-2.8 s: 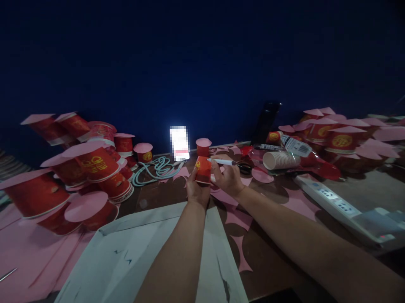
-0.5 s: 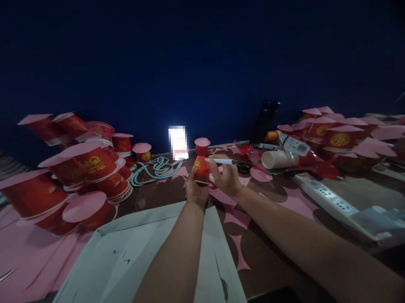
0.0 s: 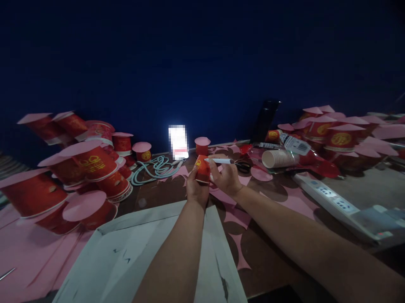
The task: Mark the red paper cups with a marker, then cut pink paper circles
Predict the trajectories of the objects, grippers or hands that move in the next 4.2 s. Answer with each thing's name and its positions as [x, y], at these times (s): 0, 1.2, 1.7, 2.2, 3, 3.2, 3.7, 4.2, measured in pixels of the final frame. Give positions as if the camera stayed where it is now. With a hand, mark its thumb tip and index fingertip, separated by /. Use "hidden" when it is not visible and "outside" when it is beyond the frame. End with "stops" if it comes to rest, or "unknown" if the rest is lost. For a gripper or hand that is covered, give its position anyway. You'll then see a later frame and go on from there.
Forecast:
red paper cup with gold print: [202, 169] [201, 169] [201, 169] [201, 169] [199, 169] [200, 169] [203, 167] [208, 161]
left hand: [198, 166]/[200, 161] [196, 166]/[198, 162] [196, 166]/[198, 162] [195, 167]/[198, 162] [191, 167]/[193, 164] [192, 166]/[196, 164] [192, 163]/[201, 159] [213, 164]/[211, 161]
right hand: [209, 162]/[208, 160] [210, 162]/[208, 160] [210, 163]/[208, 160] [211, 163]/[208, 161] [213, 158]/[214, 153] [206, 164]/[209, 156] [205, 163]/[210, 157] [209, 161]/[213, 152]

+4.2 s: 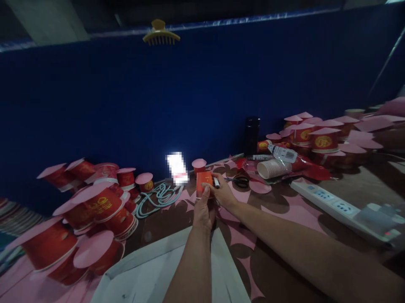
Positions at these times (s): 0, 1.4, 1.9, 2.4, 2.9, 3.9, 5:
white marker pen: [216, 182] [215, 185] [215, 186] [215, 186] [215, 186] [214, 189] [213, 190]
right hand: [205, 184]/[209, 175] [208, 185]/[204, 180] [208, 186]/[204, 181] [209, 186]/[204, 181] [208, 186]/[204, 181] [207, 188]/[203, 184] [206, 190]/[203, 187]

